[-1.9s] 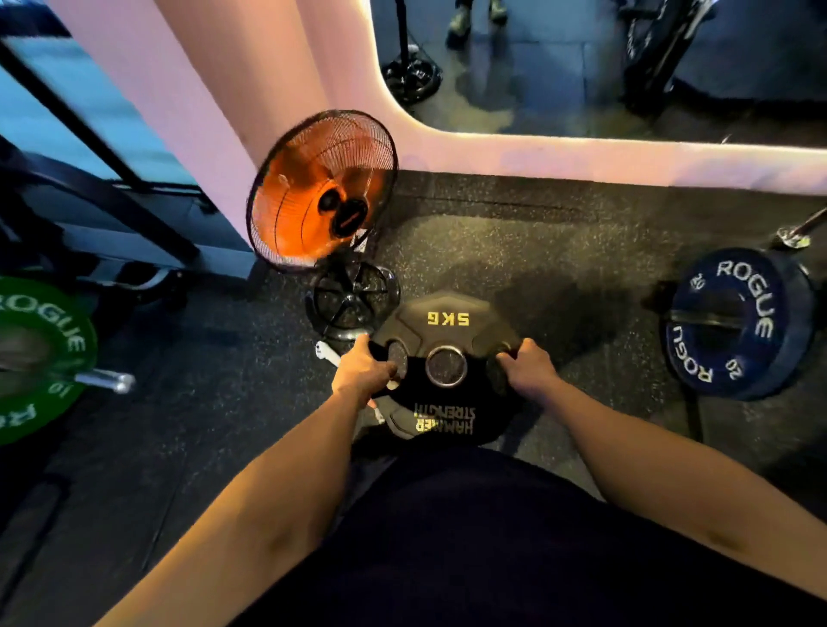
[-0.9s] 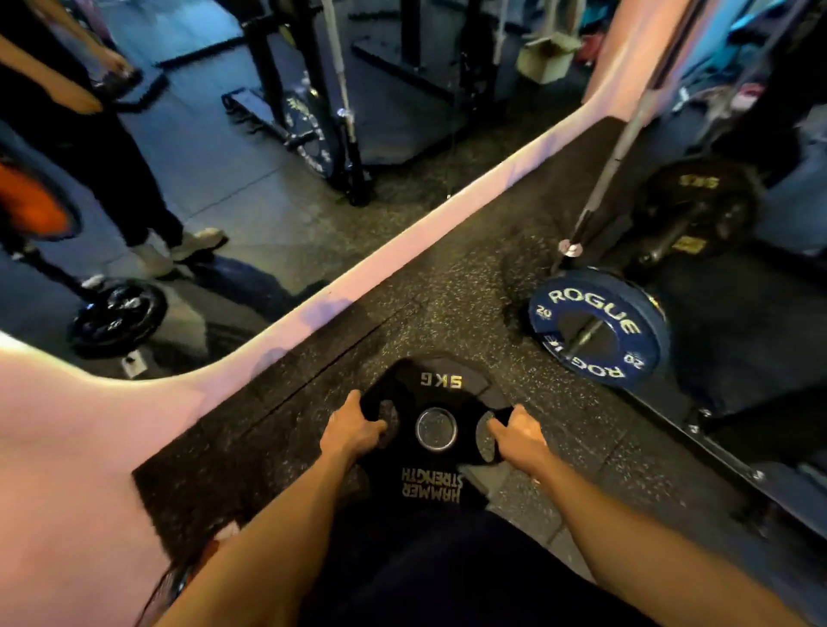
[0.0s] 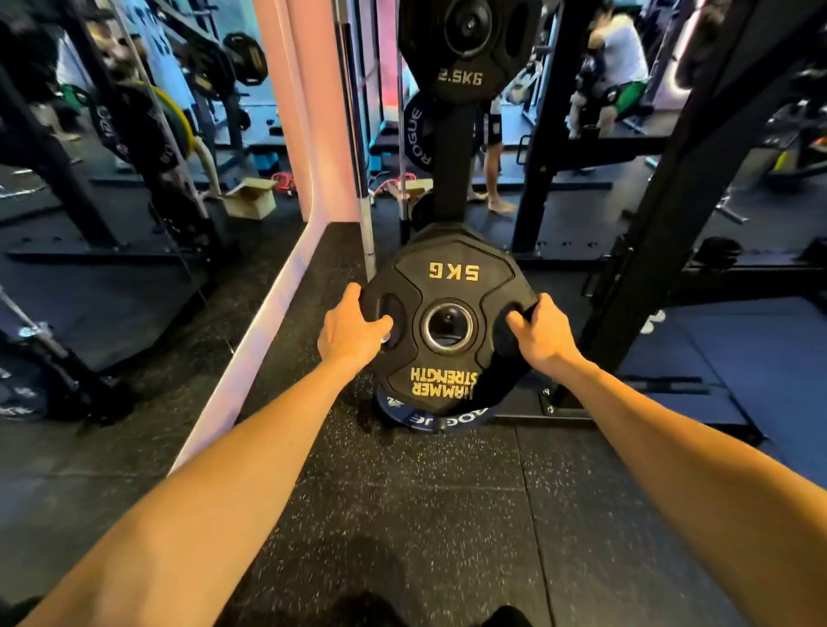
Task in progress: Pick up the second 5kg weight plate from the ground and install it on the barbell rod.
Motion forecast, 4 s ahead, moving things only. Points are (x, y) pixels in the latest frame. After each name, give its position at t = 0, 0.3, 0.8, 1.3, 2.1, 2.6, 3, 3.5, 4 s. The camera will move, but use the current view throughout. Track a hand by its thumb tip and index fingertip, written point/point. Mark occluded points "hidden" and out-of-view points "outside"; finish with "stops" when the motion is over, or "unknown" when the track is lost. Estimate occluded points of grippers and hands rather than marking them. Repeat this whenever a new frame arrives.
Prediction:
black 5kg Hammer Strength weight plate: (448, 326) (447, 335) (447, 340) (447, 319) (449, 298) (448, 282) (447, 288) (449, 297) (455, 277)
left hand: (395, 317)/(374, 297) (400, 325)/(387, 309) (405, 329)/(394, 318) (409, 310)/(399, 304) (415, 288)/(404, 278) (415, 278)/(403, 266) (415, 285)/(399, 262) (418, 298)/(408, 280) (438, 377)/(426, 362)
right hand: (511, 311)/(523, 310) (498, 316)/(509, 314) (491, 323)/(499, 323) (489, 304)/(500, 299) (486, 288)/(498, 286) (484, 277)/(495, 270) (481, 288)/(499, 272) (481, 297)/(492, 282) (499, 363)/(510, 357)

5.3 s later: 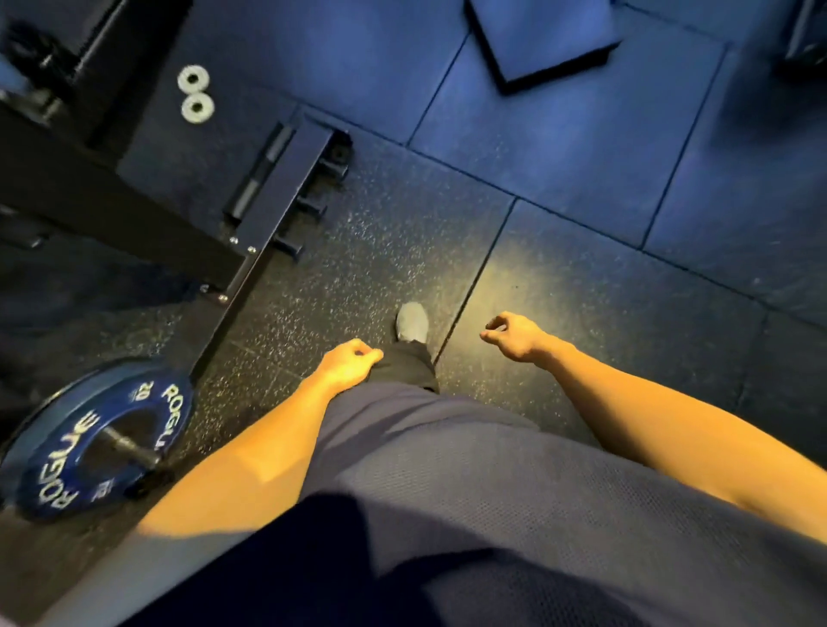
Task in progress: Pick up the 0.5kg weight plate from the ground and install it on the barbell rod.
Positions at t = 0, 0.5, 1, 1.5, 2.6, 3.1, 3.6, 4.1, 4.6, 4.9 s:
small white 0.5kg Rogue plate: (194, 79) (194, 79) (194, 79) (194, 79) (194, 79) (194, 79) (194, 79) (191, 82) (154, 36) outside
left hand: (383, 351)/(378, 359) (434, 76)/(423, 93) outside outside outside outside (160, 37)/(172, 49) (194, 82)/(195, 86) (160, 41)/(159, 46) outside
right hand: (479, 333)/(488, 333) (539, 93)/(545, 108) outside outside outside outside (137, 11)/(143, 15) (185, 74)/(187, 78) (150, 32)/(145, 28) outside

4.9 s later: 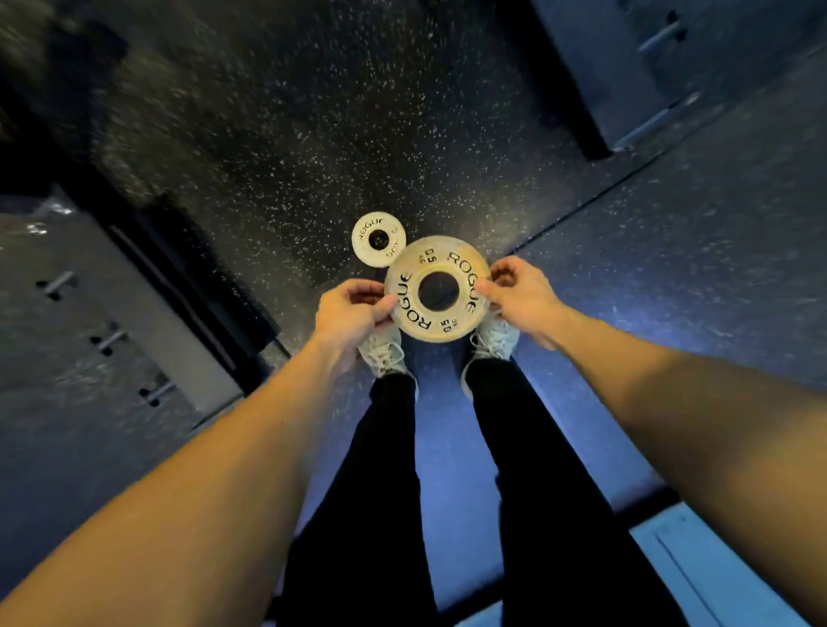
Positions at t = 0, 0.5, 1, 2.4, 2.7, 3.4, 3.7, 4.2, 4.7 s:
small white 0.5kg Rogue plate: (438, 290) (371, 612) outside outside outside outside outside hidden hidden
left hand: (394, 306)/(385, 297) outside outside outside outside outside outside outside unknown
right hand: (474, 287)/(483, 280) (470, 556)/(485, 526) outside outside outside outside outside unknown

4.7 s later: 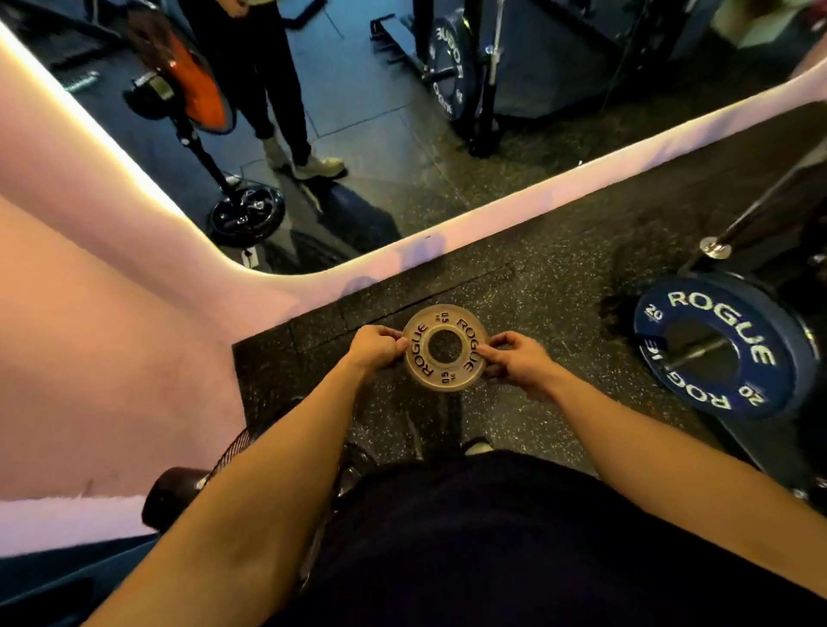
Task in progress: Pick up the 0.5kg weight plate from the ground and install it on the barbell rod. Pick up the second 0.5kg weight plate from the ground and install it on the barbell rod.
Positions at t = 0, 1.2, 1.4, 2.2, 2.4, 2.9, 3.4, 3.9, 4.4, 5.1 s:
small white 0.5kg Rogue plate: (445, 346) outside hidden hidden hidden hidden hidden hidden hidden hidden
left hand: (408, 341)/(408, 341) outside unknown
right hand: (477, 347)/(483, 344) outside unknown

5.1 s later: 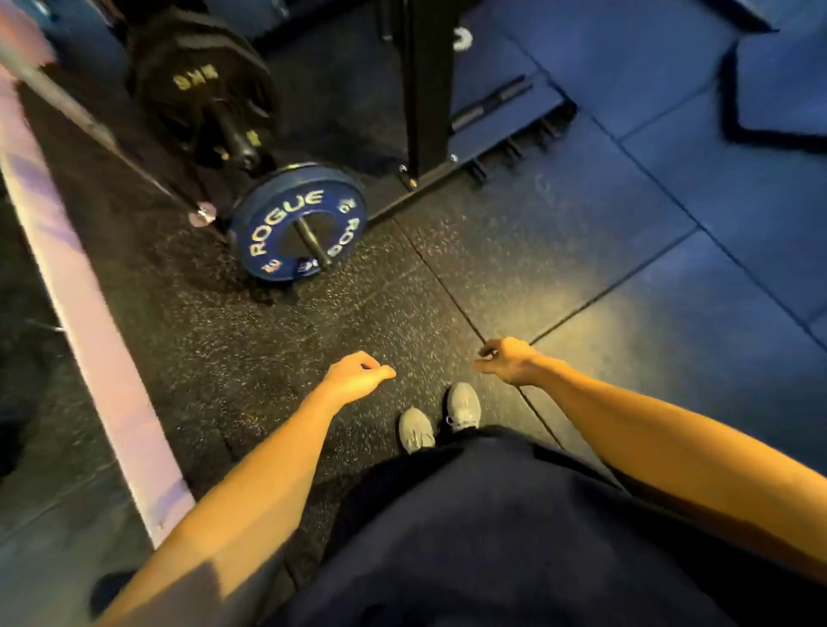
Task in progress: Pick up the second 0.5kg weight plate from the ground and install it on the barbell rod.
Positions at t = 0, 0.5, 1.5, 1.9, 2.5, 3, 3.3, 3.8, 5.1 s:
left hand: (401, 368)/(389, 372) (565, 336)/(545, 327) outside/(804, 93) outside outside outside outside outside (459, 37)/(452, 52)
right hand: (476, 366)/(485, 363) (622, 376)/(627, 380) outside outside outside outside outside outside (454, 27)/(450, 32)

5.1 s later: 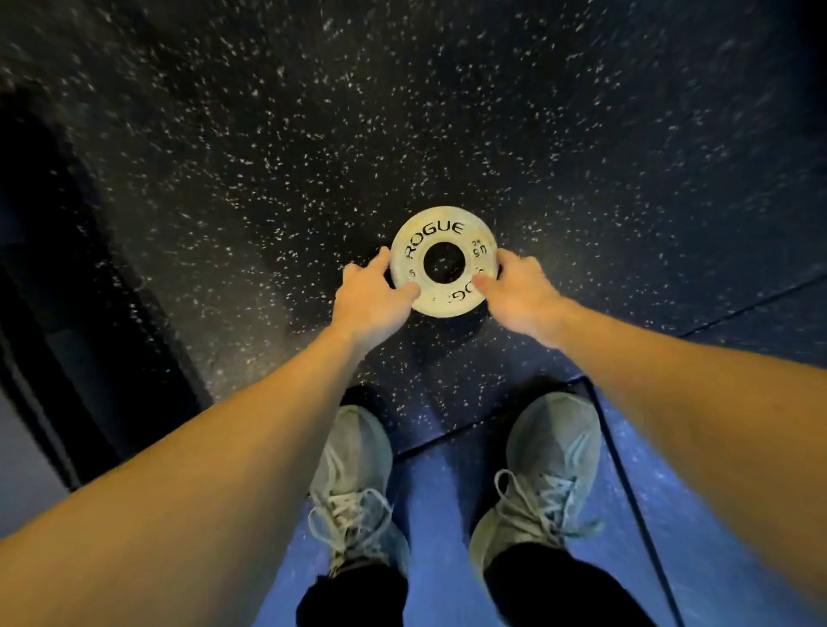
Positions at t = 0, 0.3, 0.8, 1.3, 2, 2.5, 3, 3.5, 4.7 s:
left hand: (414, 282)/(390, 250) (399, 273)/(396, 264) unknown

